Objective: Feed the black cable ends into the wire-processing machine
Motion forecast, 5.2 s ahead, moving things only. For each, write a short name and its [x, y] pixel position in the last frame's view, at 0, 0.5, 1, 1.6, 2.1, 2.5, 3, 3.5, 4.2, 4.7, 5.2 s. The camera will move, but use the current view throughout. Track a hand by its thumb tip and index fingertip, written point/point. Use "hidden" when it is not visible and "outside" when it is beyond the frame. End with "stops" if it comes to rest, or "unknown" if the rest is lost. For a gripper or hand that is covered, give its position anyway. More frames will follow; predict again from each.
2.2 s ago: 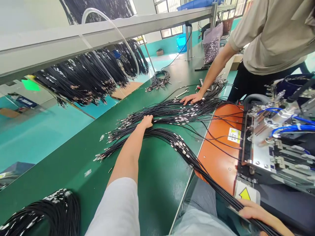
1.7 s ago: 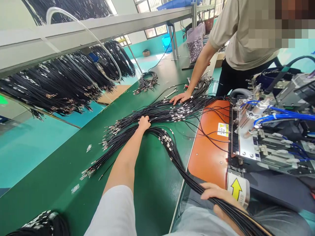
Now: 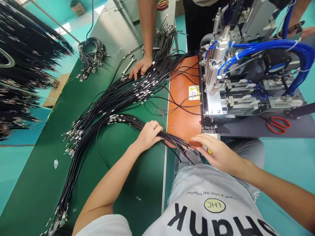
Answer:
single black cable: hidden hidden [162, 122] [169, 118] [174, 117] [176, 118] [177, 119] [177, 120] [177, 122] stops
left hand: [168, 140]/[164, 134] [176, 136]/[179, 136] [187, 129]/[189, 129] [210, 132]/[213, 131] [209, 131]/[213, 130] [215, 130]/[217, 130] [217, 131]/[217, 127] [218, 124]/[216, 128] [217, 128]/[215, 128] stops
right hand: [200, 150]/[190, 143] [212, 152]/[203, 143] [210, 143]/[209, 133] [215, 135]/[217, 128] [226, 126]/[224, 128] [222, 127]/[220, 130] [220, 130]/[218, 130] [218, 133]/[218, 133] [218, 132]/[218, 133] [218, 132]/[217, 132] [218, 129]/[217, 129]

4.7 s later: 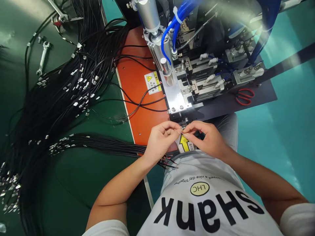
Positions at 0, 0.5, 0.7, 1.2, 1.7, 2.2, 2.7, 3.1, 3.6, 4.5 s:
single black cable: [124, 144] [123, 144] [123, 144] [124, 144] [125, 145] [129, 133] [129, 129] stops
left hand: [183, 130]/[181, 131] [184, 131]/[181, 132] [184, 130]/[181, 132] [183, 130]/[181, 133] [185, 132]/[182, 134] [177, 132]/[180, 128] [171, 125]/[180, 120] stops
right hand: [186, 134]/[185, 134] [185, 131]/[184, 132] [184, 131]/[184, 131] [184, 131]/[184, 131] [186, 130]/[185, 132] [193, 123]/[194, 126] [187, 117]/[190, 120] stops

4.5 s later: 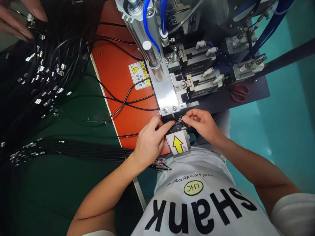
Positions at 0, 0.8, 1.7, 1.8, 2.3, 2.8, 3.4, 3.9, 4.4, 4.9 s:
single black cable: [110, 136] [110, 136] [109, 135] [110, 136] [109, 135] [110, 135] [111, 136] [110, 135] [107, 132] [95, 125]
left hand: [163, 129]/[174, 123] [168, 130]/[175, 122] [167, 130]/[175, 122] [167, 130]/[175, 122] [167, 130]/[176, 122] [167, 130]/[175, 122] [167, 130]/[176, 123] [167, 129]/[169, 126] [154, 144]/[162, 128] [153, 139]/[161, 123]
right hand: [183, 119]/[184, 121] [182, 118]/[184, 120] [183, 126]/[184, 126] [184, 126]/[184, 127] [186, 121]/[186, 123] [183, 118]/[183, 120] [187, 117]/[185, 118] [183, 116]/[185, 121] [182, 118]/[184, 121] [202, 123]/[197, 125]

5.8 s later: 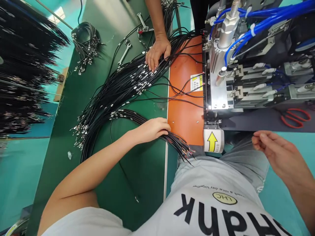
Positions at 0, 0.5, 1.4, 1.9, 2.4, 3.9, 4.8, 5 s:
single black cable: [135, 118] [138, 114] [165, 109] [167, 111] [168, 113] [167, 116] stops
left hand: [168, 133]/[170, 133] [165, 120]/[165, 124] [218, 134]/[218, 132] [217, 131]/[221, 131] [222, 128]/[224, 127] [221, 126]/[216, 129] stops

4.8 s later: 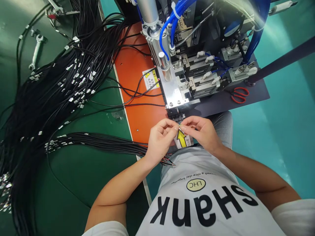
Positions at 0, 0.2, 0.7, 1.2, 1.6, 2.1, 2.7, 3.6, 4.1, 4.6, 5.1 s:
single black cable: [111, 136] [112, 136] [112, 137] [113, 135] [118, 127] [119, 122] [122, 120] [120, 122] [121, 121] stops
left hand: [179, 126]/[177, 129] [180, 126]/[177, 129] [180, 126]/[178, 130] [182, 135]/[184, 132] [176, 126]/[178, 124] [170, 121]/[178, 116] [173, 121]/[179, 117] stops
right hand: [181, 129]/[181, 127] [181, 128]/[182, 128] [183, 127]/[182, 124] [186, 129]/[187, 133] [188, 119]/[189, 121] [184, 113]/[186, 115] [183, 112]/[186, 115] [185, 112]/[186, 114] [183, 111]/[184, 113] [185, 112]/[187, 115] [188, 115]/[189, 117]

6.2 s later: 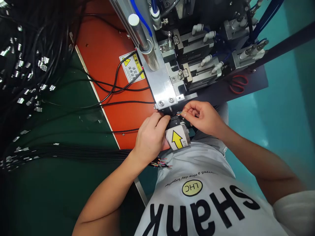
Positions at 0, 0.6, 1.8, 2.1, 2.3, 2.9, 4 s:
single black cable: [94, 132] [72, 139] [31, 158] [34, 155] [36, 151] [42, 149] outside
left hand: [166, 124]/[170, 117] [164, 128]/[171, 120] [155, 143]/[159, 130] [155, 143]/[158, 129] [154, 138]/[158, 126] [158, 141]/[156, 125] [94, 177]/[100, 179]
right hand: [182, 115]/[184, 115] [188, 115]/[183, 113] [191, 109]/[185, 116] [197, 112]/[190, 117] [199, 114]/[193, 118] [202, 115]/[197, 118] [222, 121]/[216, 121]

